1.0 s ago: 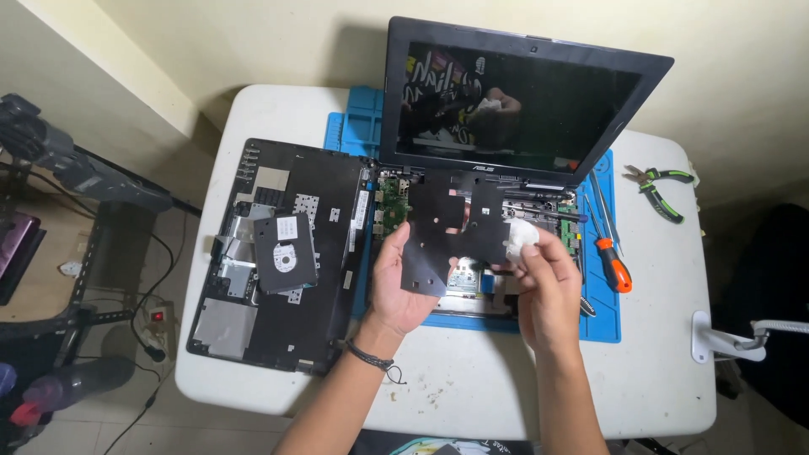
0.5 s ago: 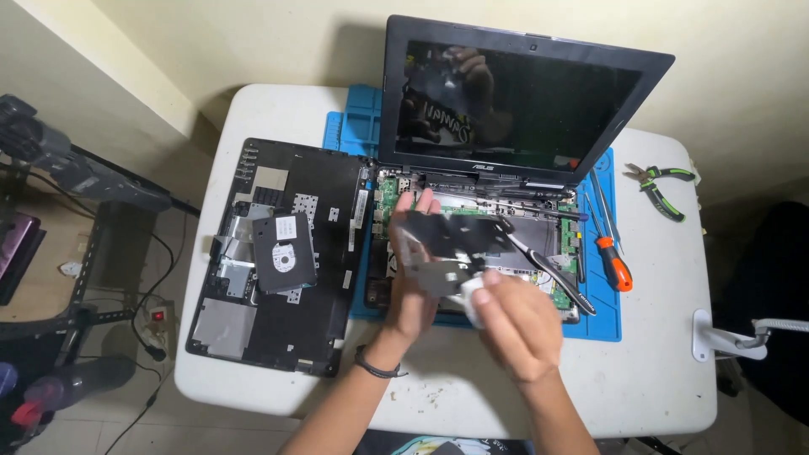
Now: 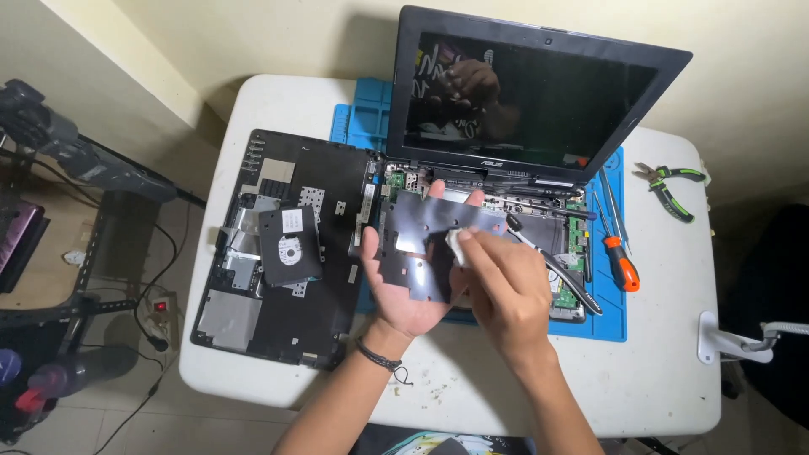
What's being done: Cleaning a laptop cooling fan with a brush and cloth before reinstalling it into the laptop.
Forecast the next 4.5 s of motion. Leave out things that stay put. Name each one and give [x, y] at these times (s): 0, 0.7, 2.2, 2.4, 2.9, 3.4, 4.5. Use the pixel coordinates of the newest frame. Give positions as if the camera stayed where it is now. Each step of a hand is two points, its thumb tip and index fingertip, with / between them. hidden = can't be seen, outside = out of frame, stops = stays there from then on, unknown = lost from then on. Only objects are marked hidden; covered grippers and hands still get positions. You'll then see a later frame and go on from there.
black plastic shield sheet: [436, 240] [439, 233] [430, 235] [447, 233] [452, 253] [529, 247] [448, 239]
small white cloth: [456, 245] [409, 252] hidden hidden hidden hidden hidden
left hand: [371, 228]/[442, 183] [368, 199]/[436, 186] [380, 229]/[405, 182] [404, 244]/[434, 184] [348, 227]/[367, 168] [452, 248]/[435, 194] [377, 219]/[383, 192]
right hand: [476, 255]/[465, 236] [423, 260]/[404, 252] [516, 240]/[525, 204] [502, 243]/[504, 230] [501, 260]/[499, 256] [519, 222]/[526, 214] [495, 237]/[494, 215]

